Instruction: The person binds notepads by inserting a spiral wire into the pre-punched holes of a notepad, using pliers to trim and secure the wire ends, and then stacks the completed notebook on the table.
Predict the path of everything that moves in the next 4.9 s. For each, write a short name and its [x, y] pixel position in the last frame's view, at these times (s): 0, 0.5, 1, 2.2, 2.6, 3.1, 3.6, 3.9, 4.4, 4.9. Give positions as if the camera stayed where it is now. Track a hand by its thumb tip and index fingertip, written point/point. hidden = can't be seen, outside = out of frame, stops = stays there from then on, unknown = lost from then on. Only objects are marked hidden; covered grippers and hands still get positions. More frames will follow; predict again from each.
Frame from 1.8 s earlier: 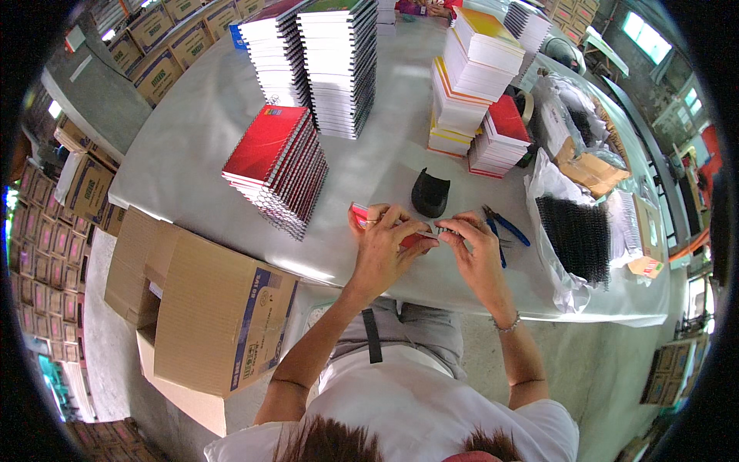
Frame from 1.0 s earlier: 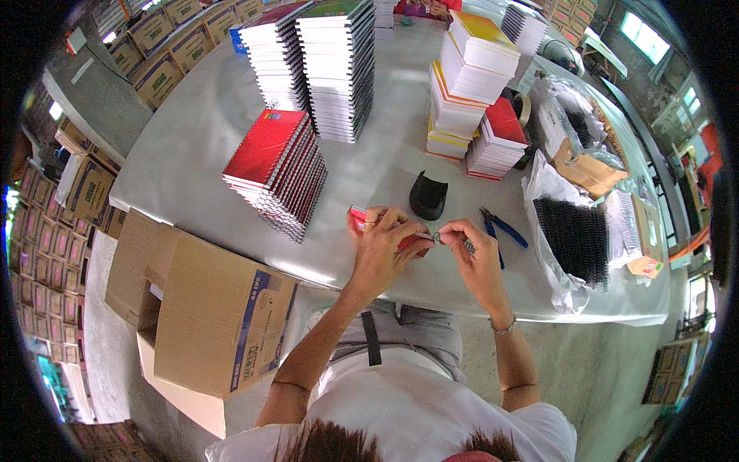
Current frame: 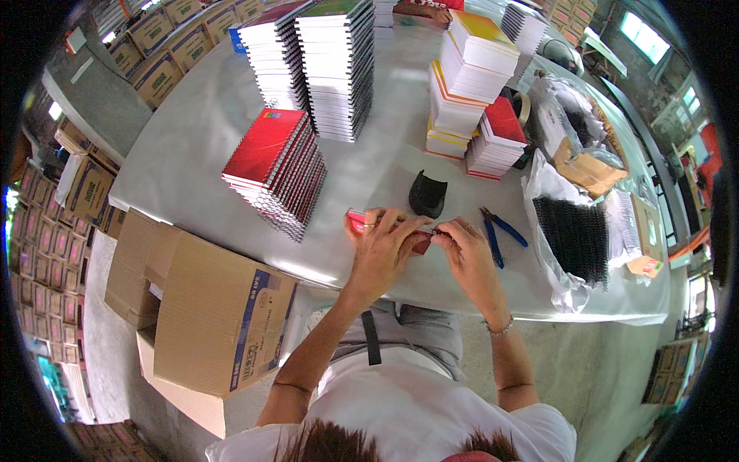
red notepad: [398, 234] [397, 232] [385, 230] [388, 236] [385, 234] [385, 236] [385, 237] [382, 237] [385, 237] [402, 224]
black spiral wire coil: [439, 232] [429, 226] [440, 239] [451, 268] [438, 260] [432, 259] [418, 248] [419, 250] [402, 240] [406, 211]
curved black rubber pad: [427, 195] [427, 195] [427, 195] [424, 230] [426, 223] [442, 204] [414, 229] [403, 229] [409, 205] [457, 203]
left hand: [419, 243]/[426, 220] [410, 242]/[420, 215] [401, 238]/[376, 212] [405, 251]/[359, 186] [401, 251]/[359, 184] [398, 251]/[361, 186] [398, 250]/[362, 185] [396, 252]/[363, 185] [394, 253]/[367, 189] [385, 220]/[370, 204]
right hand: [437, 239]/[441, 230] [432, 234]/[437, 230] [416, 245]/[420, 230] [440, 249]/[436, 233] [437, 249]/[440, 235] [442, 233]/[450, 216] [427, 246]/[429, 233] [418, 255]/[421, 234] [413, 236]/[419, 224] [480, 231]/[500, 208]

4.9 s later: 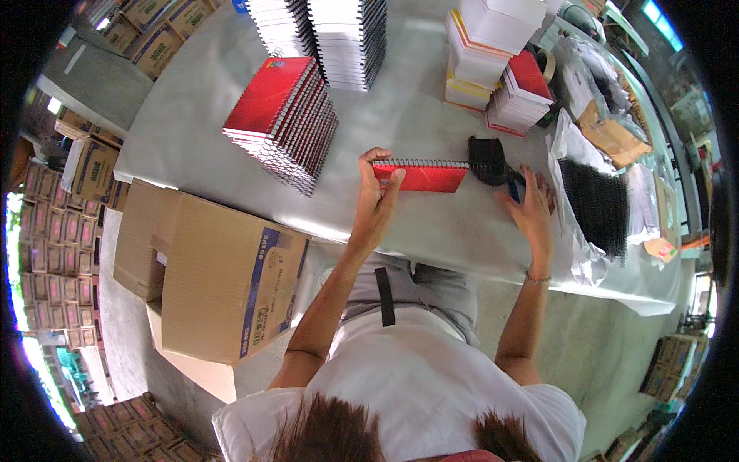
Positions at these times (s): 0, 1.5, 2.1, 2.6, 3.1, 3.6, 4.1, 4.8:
red notepad: [420, 177] [423, 180] [257, 84] [265, 94] stops
red notepad: [529, 75] [529, 75] [529, 75] [529, 75] [532, 76] [565, 91] [458, 197] [425, 195]
black spiral wire coil: [424, 163] [422, 161] [227, 69] [241, 85] [234, 94] hidden hidden hidden
blue-handled pliers: [515, 187] [430, 231] [519, 207] stops
left hand: [402, 172]/[385, 155] [386, 184]/[386, 171] [223, 88]/[220, 95] [230, 105]/[234, 113] [203, 118]/[197, 115] [395, 137]/[393, 122] [445, 195]/[453, 183] [455, 219]/[440, 181]
right hand: [502, 188]/[523, 166] [437, 221]/[430, 211] [530, 184]/[539, 166] [551, 99]/[552, 87] [541, 81]/[541, 86] [570, 102]/[576, 96] [563, 173]/[562, 160] [576, 185]/[584, 170]

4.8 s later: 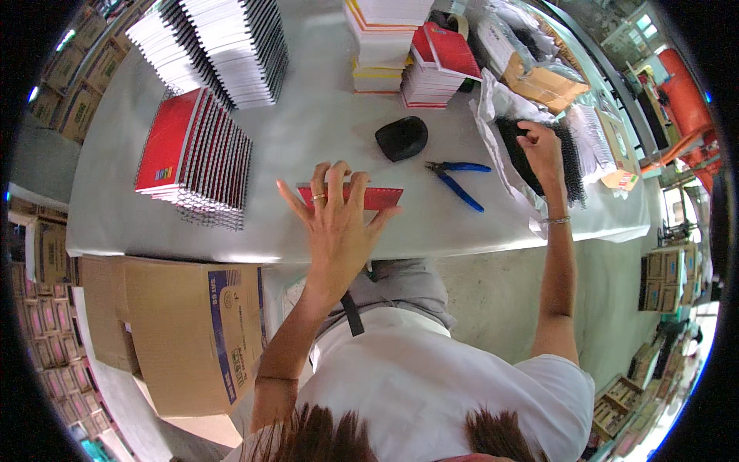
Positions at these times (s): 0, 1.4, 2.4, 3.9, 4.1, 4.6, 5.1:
red notepad: [352, 198] [350, 198] [347, 193] [332, 199] [329, 199] [328, 197] [331, 205]
black spiral wire coil: hidden [430, 181] [407, 185] [410, 224] [410, 231] [397, 209] [387, 216]
curved black rubber pad: [401, 137] [401, 137] [401, 137] [399, 142] [407, 197] [372, 184] [371, 194]
left hand: [391, 212]/[364, 178] [401, 202]/[370, 184] [386, 197]/[368, 176] [347, 206]/[303, 172] [350, 210]/[292, 162] [350, 213]/[289, 159] [347, 214]/[298, 162]
right hand: [515, 140]/[519, 124] [417, 192]/[412, 173] [407, 194]/[410, 182] [410, 163]/[415, 151] [434, 190]/[422, 192] [407, 187]/[408, 192] [392, 190]/[400, 197]

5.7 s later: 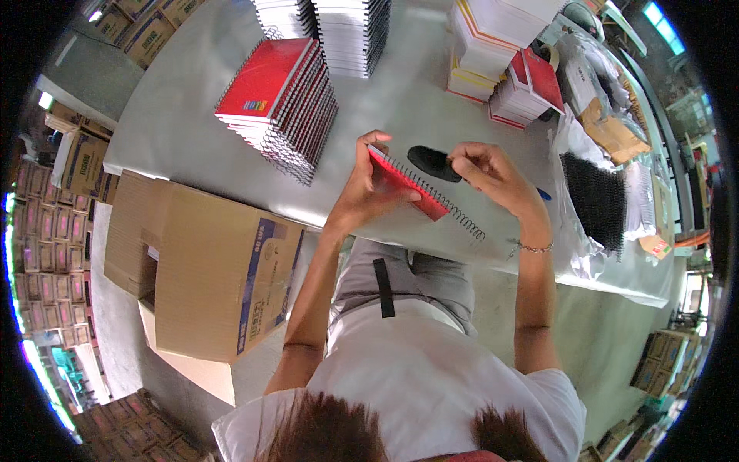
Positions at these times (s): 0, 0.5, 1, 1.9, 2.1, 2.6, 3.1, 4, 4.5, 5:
red notepad: [408, 184] [408, 190] [420, 175] [424, 178] [427, 176] [386, 130] [249, 80] [264, 78] stops
red notepad: [543, 79] [543, 79] [543, 79] [543, 79] [543, 79] [543, 79] [543, 79] [543, 79] [551, 79] [565, 226]
black spiral wire coil: [439, 198] [425, 197] [433, 163] [432, 163] [431, 160] [384, 101] [274, 66] [291, 81] stops
curved black rubber pad: [434, 163] [422, 173] [451, 118] stops
blue-handled pliers: [543, 194] [543, 194] [514, 193] [394, 218] [402, 226] [492, 207] [527, 196] [535, 192] stops
left hand: [419, 203]/[387, 137] [415, 205]/[386, 143] [397, 171]/[385, 153] [379, 188]/[391, 168] [382, 190]/[392, 169] [335, 140]/[333, 110] [287, 9]/[314, 15] [325, 56]/[302, 16] [334, 86]/[309, 17] [498, 165]/[508, 169]
right hand: [454, 170]/[460, 188] [437, 171]/[442, 180] [507, 190]/[523, 170] [388, 220]/[395, 189] [393, 218]/[398, 196] [480, 190]/[484, 177] [525, 175]/[527, 165] [558, 98]/[560, 86] [545, 103]/[544, 85] [569, 168]/[563, 166]

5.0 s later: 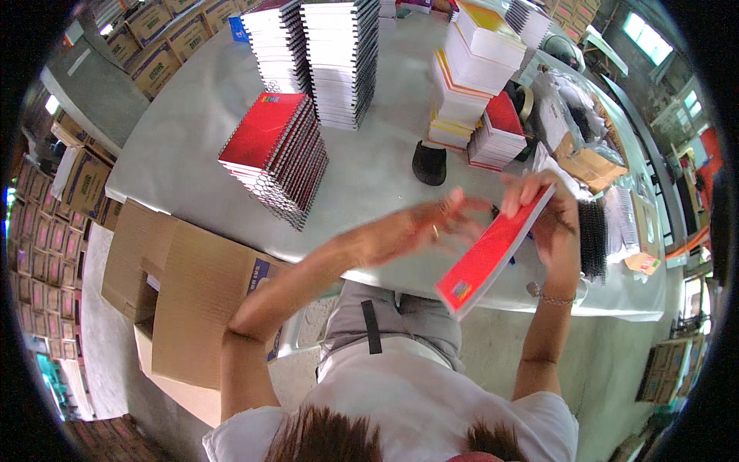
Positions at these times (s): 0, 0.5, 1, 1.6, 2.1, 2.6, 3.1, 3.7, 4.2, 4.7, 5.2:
red notepad: [494, 248] [404, 203] [375, 208] [381, 207] [381, 205] stops
black spiral wire coil: hidden hidden hidden hidden [557, 191] [560, 182] [435, 213] [440, 210] [441, 216] [451, 218] [426, 203]
left hand: [463, 205]/[477, 207] [405, 209]/[416, 193] [389, 218]/[399, 207] [419, 226]/[399, 206] [416, 220]/[399, 207] [418, 222]/[407, 206] [412, 224]/[410, 205] [412, 222]/[410, 205] [411, 219]/[410, 201] [398, 211]/[412, 186] [384, 204]/[368, 178]
right hand: [529, 200]/[524, 199] [562, 200]/[567, 185] [551, 208]/[559, 193] [559, 203]/[560, 196] [561, 177]/[554, 179] [550, 179]/[545, 172] [428, 220]/[428, 207] [427, 216]/[427, 202] [420, 220]/[421, 204] [422, 209]/[427, 202] [428, 204]/[424, 198]

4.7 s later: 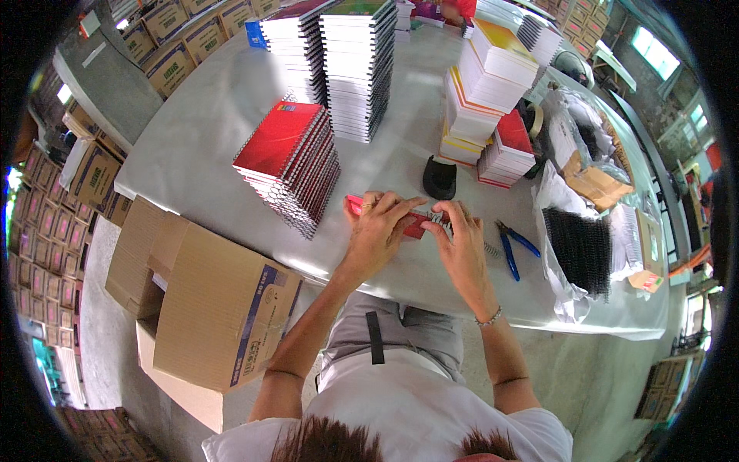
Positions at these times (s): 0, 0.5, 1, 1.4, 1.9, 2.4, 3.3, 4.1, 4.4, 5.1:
red notepad: [387, 218] [389, 214] [395, 223] [396, 228] [400, 236] [400, 235] [400, 234] [404, 230] [409, 235] [398, 240]
black spiral wire coil: [460, 233] [436, 218] [456, 258] [457, 266] [461, 272] [462, 273] [461, 272] [473, 241] [462, 246] [452, 267]
curved black rubber pad: [439, 178] [439, 178] [439, 178] [445, 182] [454, 209] [460, 241] [456, 239] [437, 216] [465, 213] [424, 245]
left hand: [409, 224]/[423, 201] [395, 217]/[380, 191] [399, 229]/[385, 204] [405, 238]/[385, 203] [413, 250]/[384, 199] [413, 249]/[380, 191] [413, 248]/[377, 186] [411, 241]/[384, 195] [404, 237]/[383, 204] [396, 241]/[385, 212]
right hand: [432, 224]/[437, 217] [438, 219]/[434, 213] [459, 199]/[459, 175] [447, 202]/[450, 188] [463, 222]/[467, 214] [485, 242]/[476, 239] [477, 240]/[467, 238] [458, 229]/[455, 230] [482, 217]/[473, 217] [445, 239]/[443, 241]

